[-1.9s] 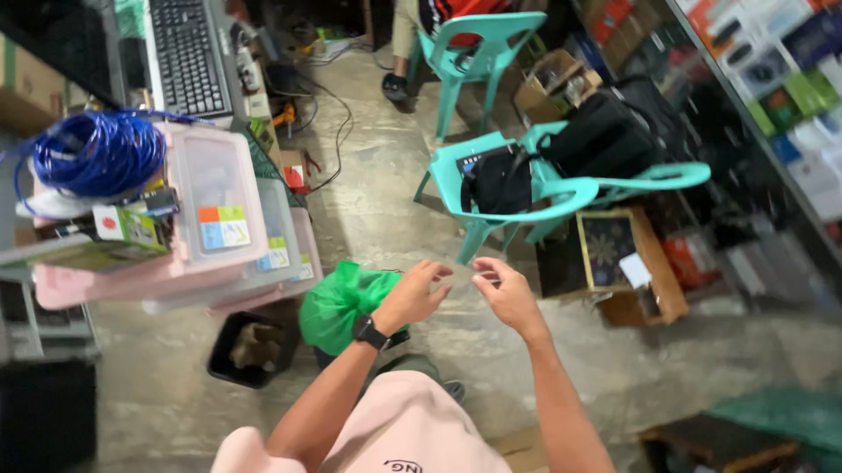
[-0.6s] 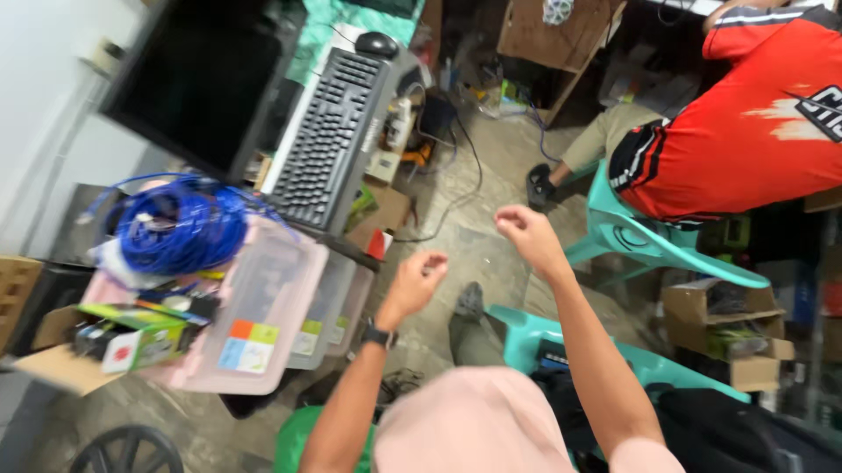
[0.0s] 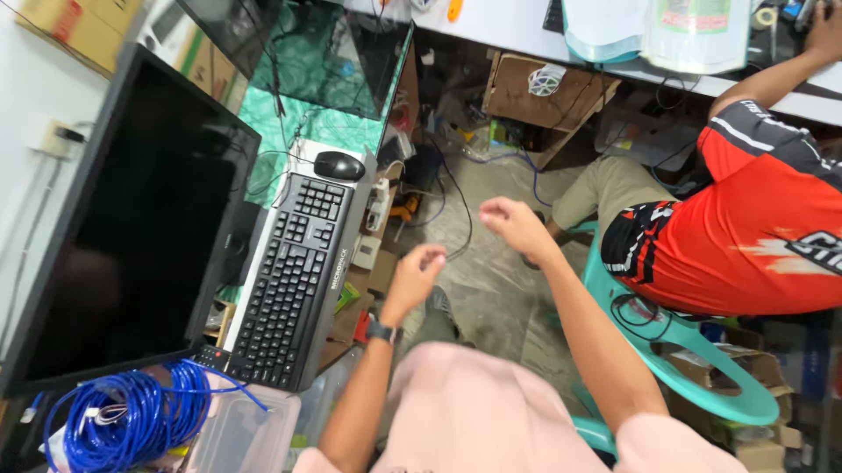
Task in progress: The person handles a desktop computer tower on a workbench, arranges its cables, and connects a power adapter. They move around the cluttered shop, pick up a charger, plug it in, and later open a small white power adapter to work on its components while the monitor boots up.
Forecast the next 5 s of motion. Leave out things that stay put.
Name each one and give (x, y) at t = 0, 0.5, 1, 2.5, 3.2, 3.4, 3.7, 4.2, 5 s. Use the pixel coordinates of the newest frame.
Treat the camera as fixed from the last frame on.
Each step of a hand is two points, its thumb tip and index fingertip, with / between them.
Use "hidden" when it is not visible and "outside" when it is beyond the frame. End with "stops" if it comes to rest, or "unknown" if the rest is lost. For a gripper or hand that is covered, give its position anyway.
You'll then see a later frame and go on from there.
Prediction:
black power cables with white plug adapter: hidden hidden outside outside (472, 13) (471, 37) (468, 87) (462, 116) (457, 94)
left hand: (442, 257)/(443, 248) (441, 155)/(441, 150) (453, 82)/(452, 77) (467, 62)/(460, 56) (504, 162)/(492, 142) (490, 159)/(453, 146) (463, 163)/(444, 155) (449, 189)/(453, 206) (493, 121)/(497, 129)
right hand: (481, 217)/(479, 209) (463, 113)/(461, 109) (440, 42)/(435, 34) outside (470, 12)/(470, 18) (471, 41)/(469, 48) (468, 93)/(464, 102) (469, 142)/(468, 157) (491, 145)/(485, 112)

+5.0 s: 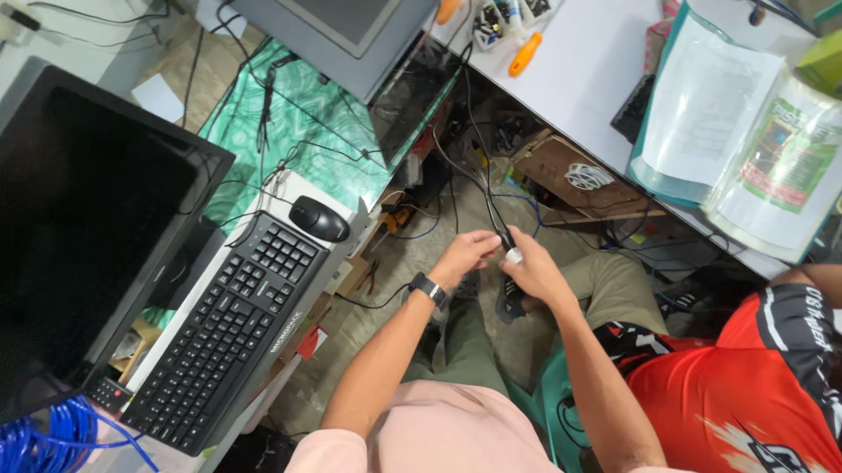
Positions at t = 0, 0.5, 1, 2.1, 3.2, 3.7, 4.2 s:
black power cables with white plug adapter: (479, 181) (485, 156) (494, 147) (508, 123) (459, 176) (475, 199) (444, 228)
white charger with white cable: hidden hidden (369, 215) (369, 215) (369, 215) (377, 223) (385, 233)
left hand: (507, 230)/(509, 234) (522, 190)/(530, 185) (535, 181)/(532, 177) (518, 106)/(517, 99) (467, 191)/(449, 174) (384, 202)/(359, 189) (393, 230)/(379, 214)
right hand: (495, 257)/(503, 213) (516, 228)/(525, 189) (538, 215)/(556, 169) (562, 150)/(573, 133) (459, 180)/(445, 174) (456, 214)/(450, 222) (417, 232)/(414, 248)

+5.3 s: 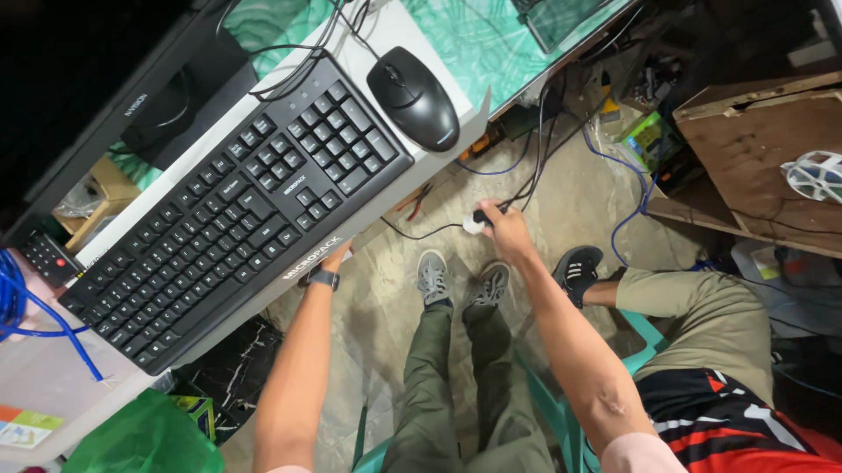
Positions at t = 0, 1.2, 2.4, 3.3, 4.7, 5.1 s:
black power cables with white plug adapter: (526, 191) outside outside outside outside outside
white charger with white cable: hidden hidden (630, 133) outside outside outside
left hand: (352, 210)/(342, 203) (375, 192)/(356, 181) (599, 99)/(583, 98) outside outside outside
right hand: (472, 181)/(462, 187) outside outside outside outside outside

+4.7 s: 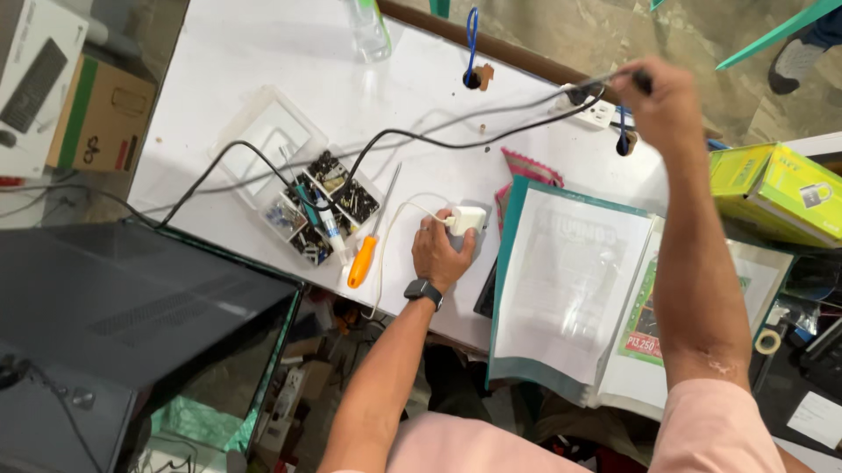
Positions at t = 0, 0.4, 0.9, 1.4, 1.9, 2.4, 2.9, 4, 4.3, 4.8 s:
left hand: (479, 218)/(453, 194) (478, 220)/(451, 195) (477, 220)/(451, 197) (475, 220)/(449, 197) (475, 218)/(447, 197) (474, 221)/(445, 212) (405, 318)/(396, 308) outside outside outside
right hand: (603, 70)/(607, 63) (628, 117)/(630, 105) (595, 79)/(603, 65) (581, 82)/(589, 68) (567, 92)/(575, 85) (551, 135)/(580, 99) (404, 207)/(399, 199) outside outside outside

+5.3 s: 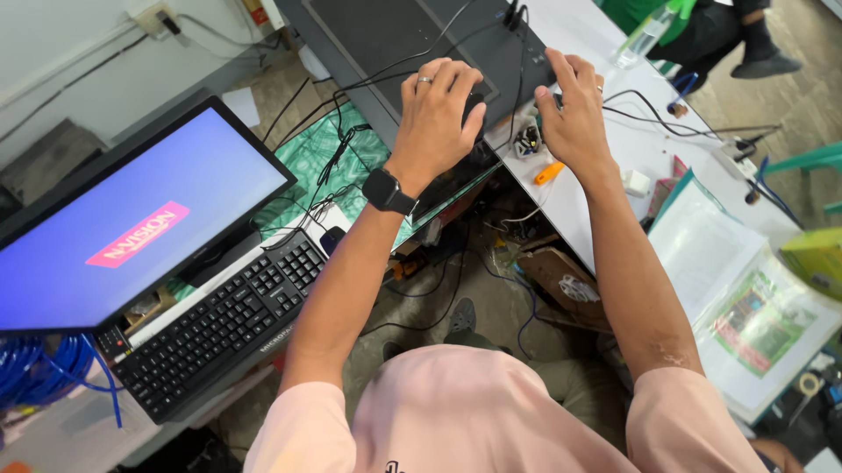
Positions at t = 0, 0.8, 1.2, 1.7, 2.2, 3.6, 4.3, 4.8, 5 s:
right hand: (542, 94)/(549, 56) (534, 91)/(540, 55) (534, 89)/(541, 51) (535, 88)/(557, 46) (529, 135)/(552, 95) (398, 218)/(426, 180) (416, 265)/(417, 256) (372, 298)/(377, 296) (361, 280)/(363, 273)

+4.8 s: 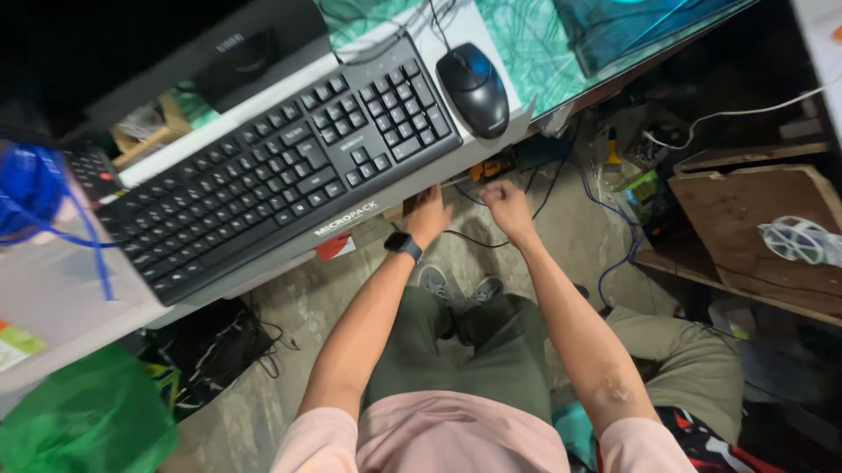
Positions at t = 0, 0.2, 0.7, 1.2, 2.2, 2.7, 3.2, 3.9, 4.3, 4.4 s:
small white case with clear lid: hidden hidden hidden (472, 181) outside outside outside outside outside outside
left hand: (459, 203)/(440, 164) (457, 180)/(445, 160) (449, 159)/(448, 151) (473, 187)/(462, 146) outside unknown
right hand: (475, 181)/(480, 180) (466, 151)/(469, 142) (456, 144)/(455, 140) (480, 158)/(486, 155) outside unknown

